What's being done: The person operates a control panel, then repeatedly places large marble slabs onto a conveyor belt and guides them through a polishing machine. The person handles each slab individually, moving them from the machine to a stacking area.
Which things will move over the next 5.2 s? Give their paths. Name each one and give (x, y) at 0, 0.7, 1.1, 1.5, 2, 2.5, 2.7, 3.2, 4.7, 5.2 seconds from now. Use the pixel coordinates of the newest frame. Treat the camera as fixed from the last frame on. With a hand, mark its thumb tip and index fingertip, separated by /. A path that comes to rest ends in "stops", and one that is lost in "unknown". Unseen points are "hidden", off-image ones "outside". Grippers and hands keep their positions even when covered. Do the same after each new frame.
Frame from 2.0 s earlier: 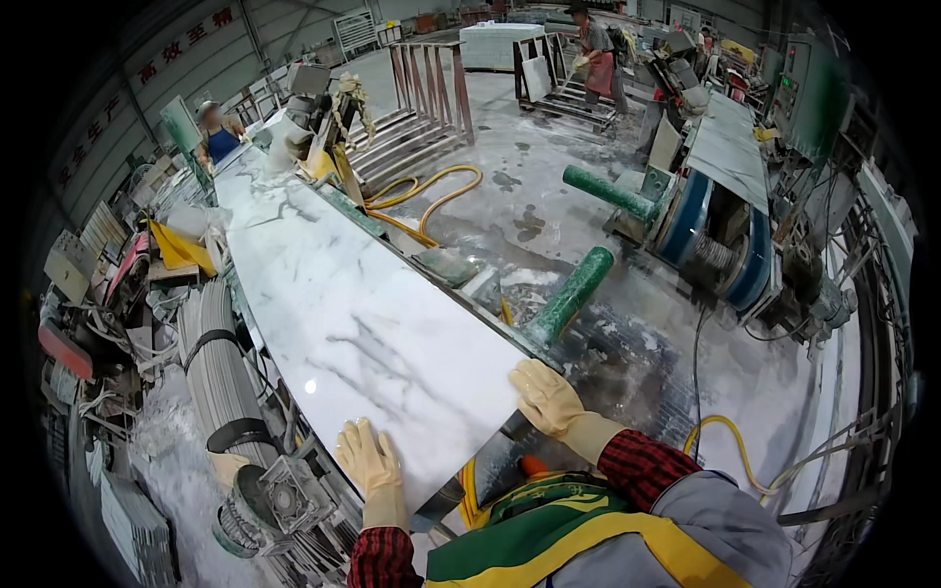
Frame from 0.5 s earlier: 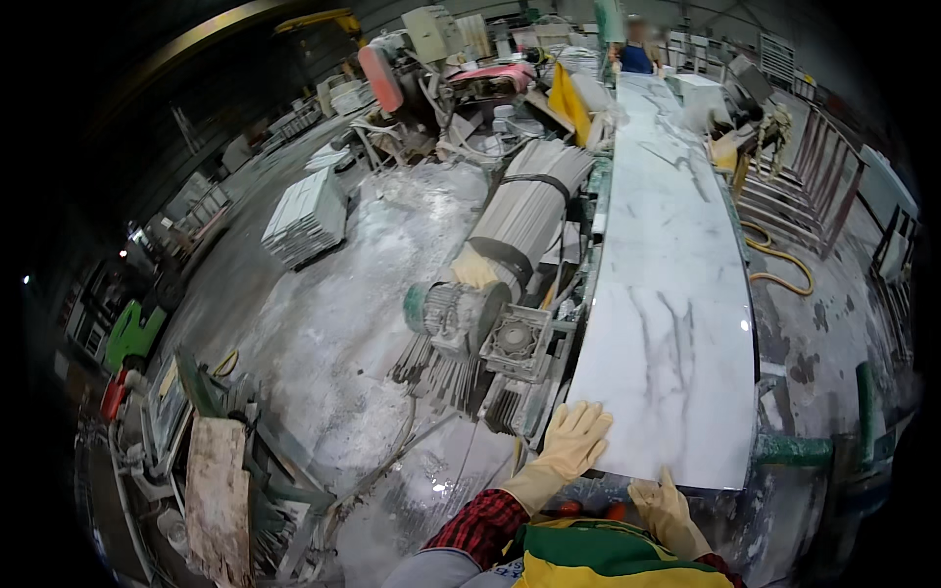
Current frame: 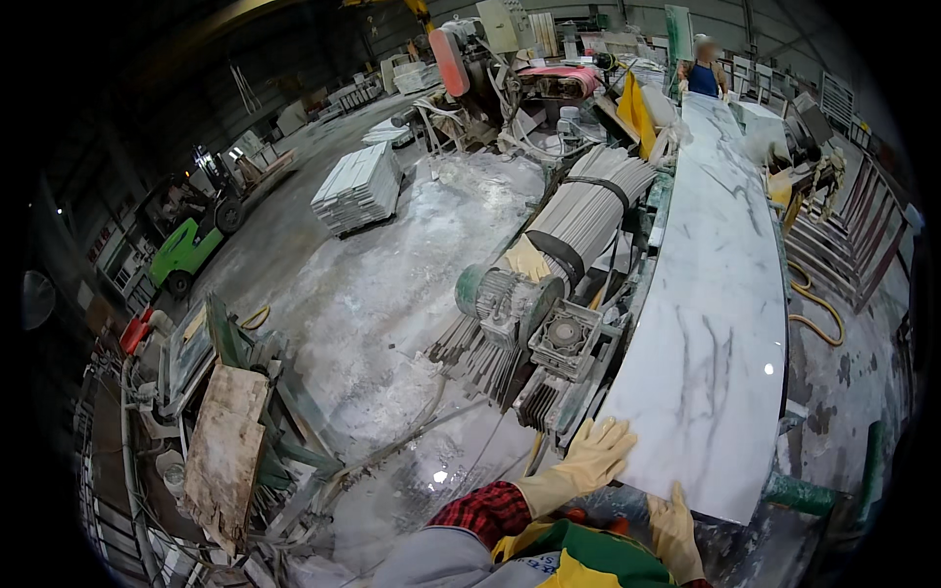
white marble slab with long grey veins: (698, 394) (694, 421) (690, 424) (690, 427) (693, 438) (755, 461) (814, 494) outside hidden hidden
left hand: (621, 463)/(633, 437) (625, 440)/(629, 418) (616, 439)/(625, 423) (665, 408)/(679, 371) (714, 358)/(694, 344) (716, 350)/(693, 343) (765, 374)/(743, 389) (820, 499)/(806, 504) (845, 538)/(834, 542) (845, 546)/(828, 553)
right hand: (678, 493)/(667, 486) (641, 536)/(635, 534) (641, 549)/(635, 540) (637, 549)/(632, 542) (626, 537)/(619, 532) (676, 557)/(674, 548) (761, 581)/(771, 569) unknown

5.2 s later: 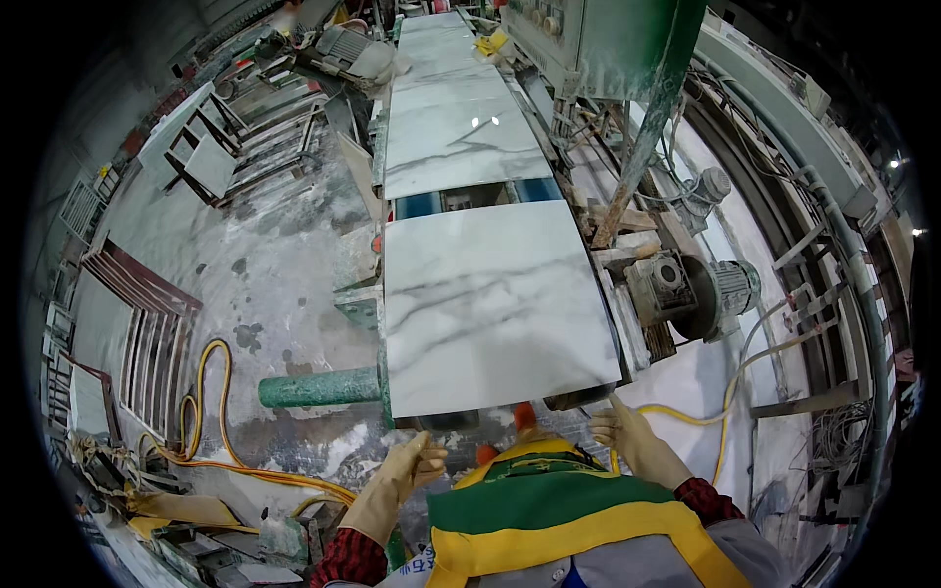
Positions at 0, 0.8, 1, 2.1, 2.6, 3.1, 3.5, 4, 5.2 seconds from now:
white marble slab with long grey veins: (493, 304) (484, 262) (482, 258) (461, 263) stops
left hand: (424, 426)/(440, 442) (424, 364)/(443, 375) (423, 361)/(438, 372) (374, 456)/(378, 430) outside/(379, 565) outside outside outside outside
right hand: (609, 390)/(594, 409) (583, 331)/(567, 359) (582, 330)/(569, 358) (469, 392)/(477, 420) outside outside outside outside outside

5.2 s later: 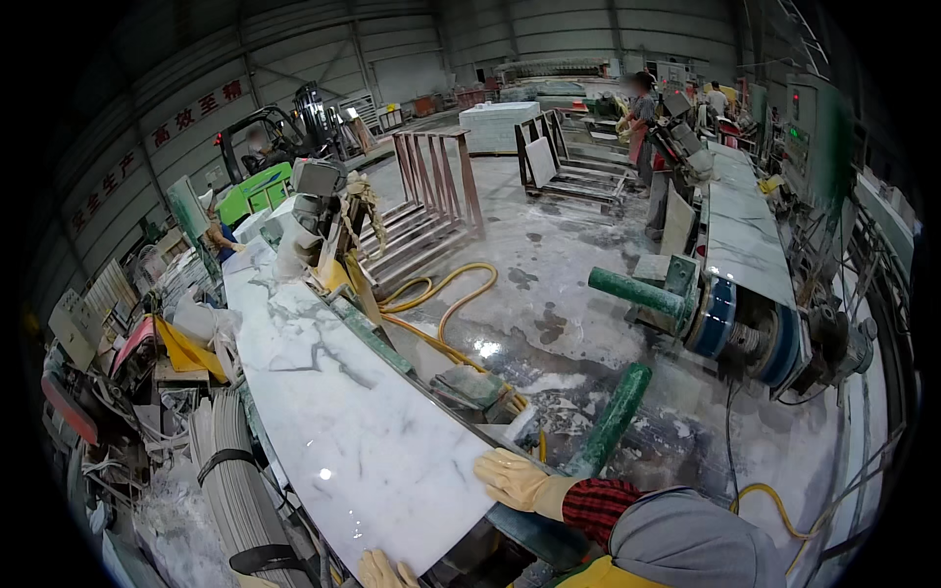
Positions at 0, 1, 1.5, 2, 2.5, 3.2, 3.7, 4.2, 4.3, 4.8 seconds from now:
white marble slab with faint grey flecks: (382, 473) (383, 477) (385, 481) (387, 482) (390, 485) (406, 492) (408, 494) stops
left hand: (404, 563)/(376, 549) (409, 569)/(381, 556) (411, 572)/(384, 557) (412, 576)/(385, 564) (418, 577)/(390, 565) (420, 582)/(390, 568) (422, 587)/(393, 574) outside/(399, 576) stops
right hand: (488, 490)/(479, 472) (481, 488)/(473, 472) (485, 490)/(475, 475) (488, 492)/(482, 479) (493, 494)/(485, 480) (495, 499)/(487, 483) (499, 501)/(493, 487) (504, 503)/(497, 490) stops

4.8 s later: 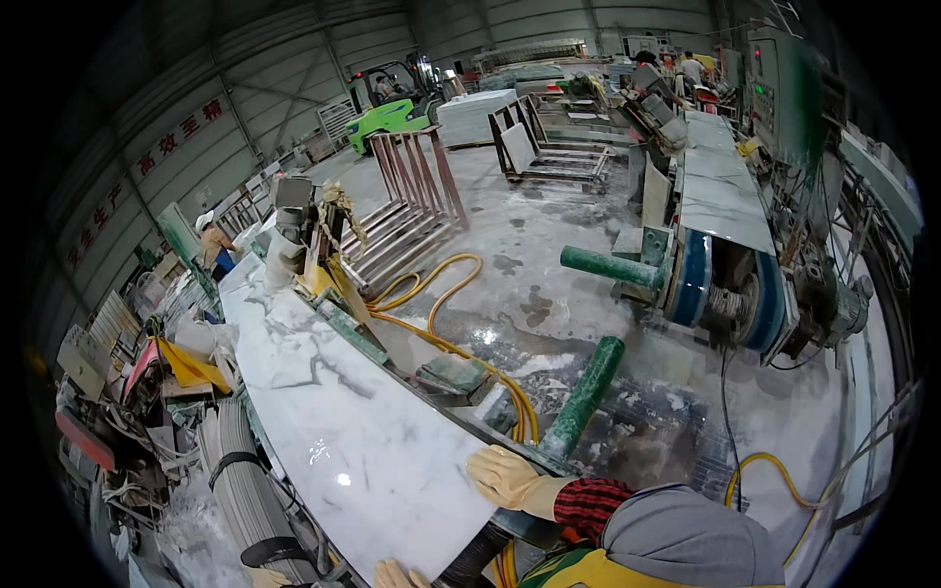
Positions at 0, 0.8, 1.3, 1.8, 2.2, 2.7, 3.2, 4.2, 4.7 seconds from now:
white marble slab with faint grey flecks: (385, 482) (398, 479) (414, 484) (397, 489) (415, 484) (413, 491) (462, 525) (468, 518) (470, 506)
left hand: (415, 571)/(390, 561) (420, 578)/(395, 565) (421, 584)/(397, 570) (422, 585)/(401, 565) (427, 573)/(404, 556) (427, 574)/(403, 556) outside/(427, 576) (382, 480)/(359, 478) (358, 475)/(329, 468)
right hand: (480, 485)/(472, 472) (509, 501)/(500, 490) (523, 544)/(515, 542) (474, 553)/(478, 557) (473, 534)/(474, 531) (475, 536)/(474, 534) (539, 574)/(539, 580) (528, 578)/(521, 578) (524, 585)/(517, 579)

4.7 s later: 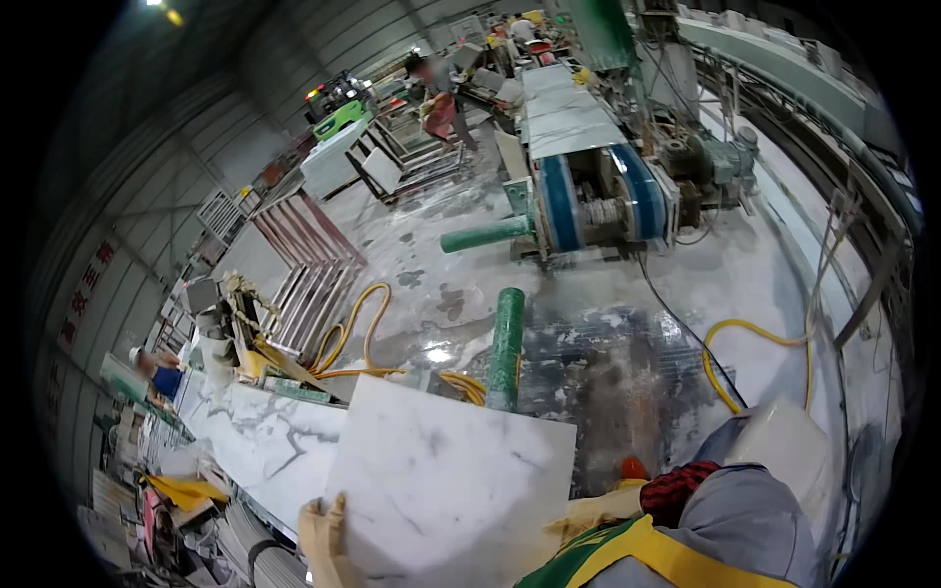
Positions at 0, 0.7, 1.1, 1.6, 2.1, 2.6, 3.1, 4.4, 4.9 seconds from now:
white marble slab with faint grey flecks: (453, 485) (532, 283) (598, 261) (598, 229) (592, 199) (588, 183) (588, 184) (588, 174) (582, 160)
left hand: (341, 496)/(319, 504) (454, 364)/(465, 381) (522, 298)/(527, 315) (533, 248)/(533, 262) (538, 231)/(535, 243) (535, 243)/(540, 253) (552, 246)/(567, 259) (553, 233)/(566, 247) (558, 218)/(567, 238)
right hand: (549, 536)/(543, 535) (616, 249)/(610, 255) (657, 242)/(664, 256) (655, 220)/(658, 234) (672, 238)/(668, 252) (662, 222)/(660, 231) (647, 231)/(639, 245) (637, 220)/(633, 239) (632, 210)/(634, 230)

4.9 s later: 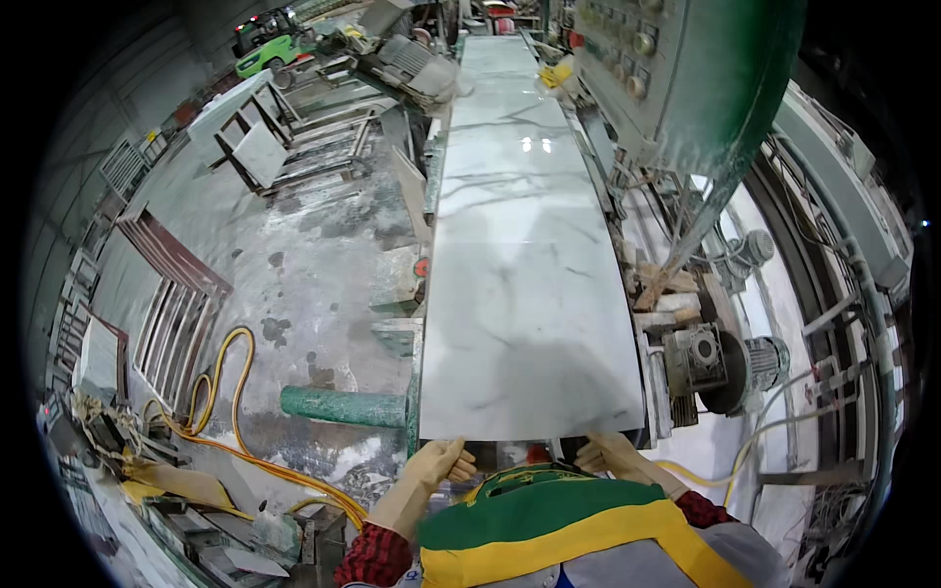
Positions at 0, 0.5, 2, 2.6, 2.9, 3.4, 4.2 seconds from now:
white marble slab with faint grey flecks: (529, 323) (521, 314) (512, 321) (518, 349) (526, 332) (522, 309) (522, 309)
left hand: (460, 431)/(472, 455) (476, 395)/(467, 361) (430, 519)/(418, 505) outside outside outside outside
right hand: (588, 426)/(578, 451) (571, 376)/(581, 342) (595, 388)/(584, 370) (451, 386)/(438, 369) (450, 369)/(435, 355) (548, 376)/(548, 362) outside

